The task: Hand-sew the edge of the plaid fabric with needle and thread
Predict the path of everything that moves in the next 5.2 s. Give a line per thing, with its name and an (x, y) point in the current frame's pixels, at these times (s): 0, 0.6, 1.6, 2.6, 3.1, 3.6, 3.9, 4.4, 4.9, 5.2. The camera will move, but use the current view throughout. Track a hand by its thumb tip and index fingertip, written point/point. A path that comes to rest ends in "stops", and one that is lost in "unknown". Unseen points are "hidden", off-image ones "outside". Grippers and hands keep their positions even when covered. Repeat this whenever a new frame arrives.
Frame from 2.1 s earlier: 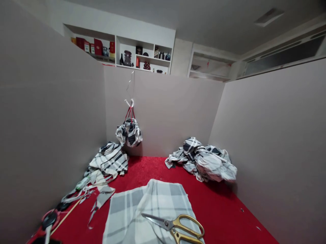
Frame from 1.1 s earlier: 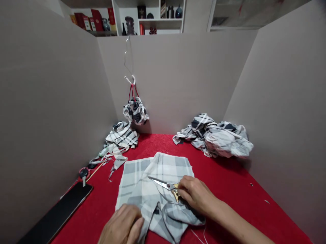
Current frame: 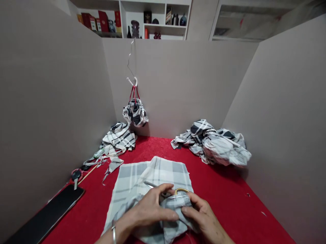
grey and white plaid fabric piece: (150, 202) (146, 198) (146, 200) (149, 199) (149, 199) (149, 200) (149, 207) (148, 212) (158, 212) (158, 213)
needle with white thread: hidden hidden hidden hidden hidden hidden (185, 218) (193, 243) outside outside
left hand: (177, 221)/(174, 190) (173, 198)/(175, 200) (177, 202)/(176, 209) (172, 198)/(169, 202) (173, 198)/(170, 202) (174, 199)/(174, 202) (179, 209)/(179, 210) (184, 219)/(181, 223) (180, 227)/(177, 210) (175, 228)/(170, 218)
right hand: (182, 209)/(178, 201) (179, 193)/(178, 201) (176, 207)/(169, 204) unknown

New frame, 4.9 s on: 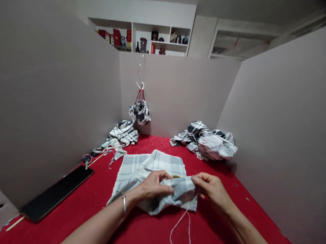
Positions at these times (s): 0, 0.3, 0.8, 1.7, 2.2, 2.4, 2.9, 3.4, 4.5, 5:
grey and white plaid fabric piece: (157, 183) (157, 182) (156, 185) (158, 180) (156, 173) (156, 172) (152, 172) (151, 170) (151, 170) (152, 173)
needle with white thread: (190, 207) (188, 209) (190, 210) (192, 203) (189, 194) (188, 190) (190, 185) (182, 182) (180, 170) (207, 195)
left hand: (174, 192)/(172, 184) (169, 190)/(166, 187) (164, 195)/(164, 186) (167, 184)/(164, 186) (164, 174)/(163, 174) (164, 174)/(165, 176) (169, 171)/(165, 178) (173, 168)/(175, 175) (167, 167)/(168, 172) (180, 186)/(179, 193)

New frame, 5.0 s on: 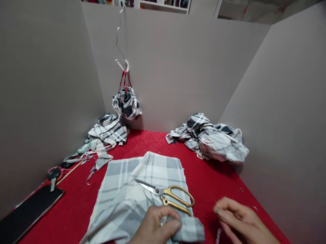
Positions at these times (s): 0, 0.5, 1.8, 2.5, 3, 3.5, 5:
grey and white plaid fabric piece: (142, 199) (138, 204) (141, 202) stops
needle with white thread: (219, 230) (180, 216) (174, 213) (174, 215) (171, 214) (171, 217) (169, 215)
left hand: (182, 222)/(181, 229) (172, 217)/(171, 219) (168, 216)/(166, 220) (168, 217)/(167, 221) (167, 215)/(165, 220) (167, 216)/(166, 219) (166, 220)/(166, 220)
right hand: (218, 208)/(219, 221) (186, 216)/(187, 225) (177, 212)/(184, 223) (178, 212)/(183, 221) (175, 214)/(182, 228) (175, 213)/(180, 227) (175, 213)/(179, 225)

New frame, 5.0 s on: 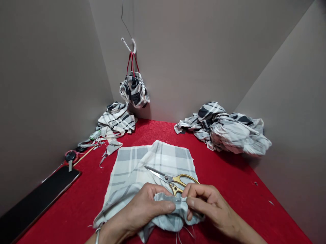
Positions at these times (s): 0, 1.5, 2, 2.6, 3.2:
needle with white thread: (181, 201) (181, 200) (181, 201) (182, 204) (181, 208)
left hand: (178, 205)/(177, 205) (175, 201)/(173, 206) (176, 200)/(177, 205) (177, 204)/(176, 210) (179, 207)/(176, 211)
right hand: (187, 200)/(191, 211) (186, 201)/(194, 214) (186, 200)/(193, 216) (186, 203)/(193, 215) (186, 206)/(191, 217)

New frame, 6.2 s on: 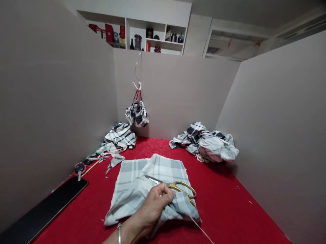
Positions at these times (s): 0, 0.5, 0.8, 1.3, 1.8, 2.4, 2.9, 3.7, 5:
grey and white plaid fabric piece: (151, 191) (152, 193) (150, 194) (151, 188) (152, 184) (154, 185) (152, 185) (154, 186) (153, 188)
needle with white thread: hidden hidden hidden (175, 201) (179, 203) (183, 201) (180, 200) (185, 201) (182, 194)
left hand: (175, 194)/(172, 198) (176, 195)/(171, 198) (176, 195)/(172, 198) (177, 192)/(175, 194) (175, 189)/(172, 191) (177, 185)/(176, 191) (175, 186)/(173, 187) (181, 189)/(180, 191) (181, 191)/(182, 192)

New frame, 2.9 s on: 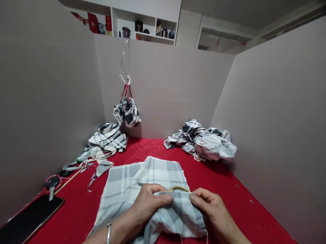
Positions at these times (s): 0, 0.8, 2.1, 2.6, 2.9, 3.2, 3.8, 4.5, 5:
needle with white thread: (180, 213) (186, 214) (183, 207) (182, 205) (182, 204) (182, 203) (187, 214) (185, 205) (186, 210)
left hand: (174, 197)/(171, 197) (181, 200)/(179, 202) (181, 203)/(182, 203) (181, 204)/(182, 205) (181, 205)/(181, 204) (181, 203)/(181, 204) (181, 207)/(184, 216) (178, 204)/(178, 209) (180, 208)/(180, 214)
right hand: (191, 195)/(193, 203) (193, 194)/(197, 205) (192, 207)/(183, 213) (191, 205)/(183, 213) (191, 205)/(183, 212) (191, 205)/(183, 212) (193, 218)/(179, 193) (190, 210)/(186, 216) (190, 211)/(193, 222)

